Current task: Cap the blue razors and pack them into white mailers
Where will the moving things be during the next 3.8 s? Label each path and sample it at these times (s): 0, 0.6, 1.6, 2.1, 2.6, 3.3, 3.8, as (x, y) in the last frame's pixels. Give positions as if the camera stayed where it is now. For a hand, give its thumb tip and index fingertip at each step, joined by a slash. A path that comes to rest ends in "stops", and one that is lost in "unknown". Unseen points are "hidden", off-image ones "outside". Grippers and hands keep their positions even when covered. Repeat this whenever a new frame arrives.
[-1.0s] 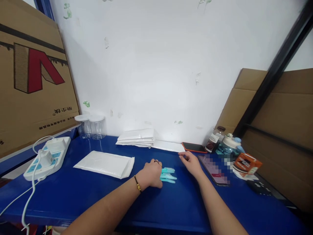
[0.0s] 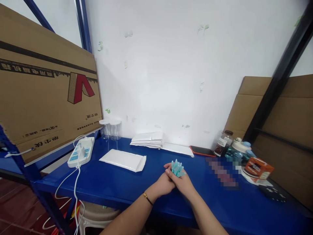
white bubble mailer: (123, 160) (125, 161) (152, 149) (159, 155) (154, 153) (152, 171) (179, 174)
bunch of blue razors: (177, 170) (191, 178) (208, 142) (174, 132) hidden hidden hidden
left hand: (179, 184)/(182, 168) (125, 172)/(137, 154) (155, 156)/(154, 141) (168, 153)/(160, 142) (164, 151)/(153, 140) (160, 158)/(164, 158) (164, 166)/(165, 161)
right hand: (167, 171)/(166, 168) (185, 165)/(183, 164) (200, 134)/(194, 138) (165, 130)/(163, 131) (155, 136)/(158, 127) (168, 163)/(161, 159) (197, 161)/(198, 166)

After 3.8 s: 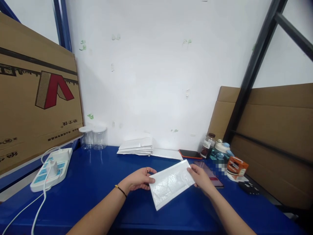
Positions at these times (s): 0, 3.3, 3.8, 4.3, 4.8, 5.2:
white bubble mailer: (171, 183) (170, 151) stops
white bubble mailer: (135, 143) (135, 143) (135, 143) (135, 143) (136, 145) (158, 162)

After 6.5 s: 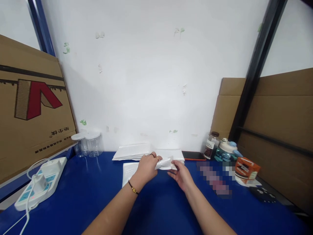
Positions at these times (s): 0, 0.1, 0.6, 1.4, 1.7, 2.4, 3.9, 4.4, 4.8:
white bubble mailer: (154, 166) (154, 164) (156, 174) (166, 158) (160, 161) (119, 178) (114, 179) (110, 177) (110, 177)
bunch of blue razors: hidden hidden hidden (180, 174) (180, 175) (166, 180) (166, 185) stops
blue razor: hidden hidden hidden hidden hidden hidden (158, 166) (166, 166) (163, 166)
left hand: (155, 169)/(160, 162) (158, 166)/(162, 163) (152, 191)/(153, 162) (157, 156)/(169, 143) (143, 165)/(154, 146) (106, 193)/(114, 164) (127, 177)/(128, 166) (159, 165)/(161, 166) (160, 170)/(160, 167)
right hand: (173, 162)/(173, 162) (172, 161)/(171, 163) (173, 163)/(173, 161) (175, 161)/(174, 162) (176, 161)/(173, 165) (176, 164)/(176, 169) (170, 169)/(168, 169) (174, 167)/(172, 168) (172, 171)/(174, 172)

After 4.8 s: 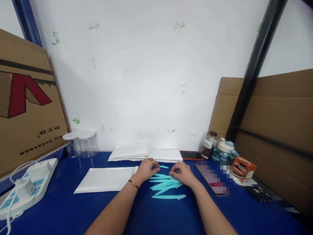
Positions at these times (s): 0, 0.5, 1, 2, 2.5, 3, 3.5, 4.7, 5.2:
left hand: (158, 170)/(158, 168) (153, 168)/(153, 167) (159, 173)/(157, 174) (154, 169)/(155, 165) (159, 173)/(157, 173) (157, 172)/(154, 167) (154, 169)/(153, 170) (165, 181)/(163, 179) (153, 167)/(152, 169)
right hand: (171, 172)/(172, 173) (176, 170)/(177, 171) (169, 175)/(170, 175) (177, 171)/(178, 171) (168, 171)/(168, 178) (175, 177)/(176, 175) (175, 171)/(178, 171) (176, 190)/(177, 187) (178, 170)/(179, 171)

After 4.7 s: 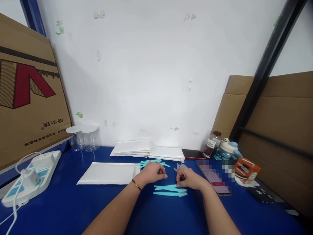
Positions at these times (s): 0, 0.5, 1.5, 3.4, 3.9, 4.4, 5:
left hand: (167, 178)/(165, 176) (155, 164)/(154, 166) (155, 165)/(153, 164) unknown
right hand: (178, 188)/(179, 184) (180, 168)/(181, 168) (181, 166)/(181, 168) unknown

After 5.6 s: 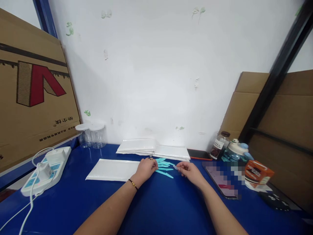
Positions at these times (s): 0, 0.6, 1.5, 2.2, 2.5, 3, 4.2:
blue razor: hidden (159, 161) (170, 180) (166, 191) stops
clear plastic razor cap: (175, 167) (180, 160) (178, 179) (179, 190) stops
left hand: (157, 167)/(156, 168) (160, 164)/(158, 171) (167, 182)/(164, 184) (158, 173)/(158, 173) stops
right hand: (178, 167)/(177, 168) (183, 161)/(180, 161) (179, 175)/(178, 176) (181, 175)/(180, 178) (179, 175)/(178, 178) (178, 178)/(178, 177) (182, 172)/(178, 172)

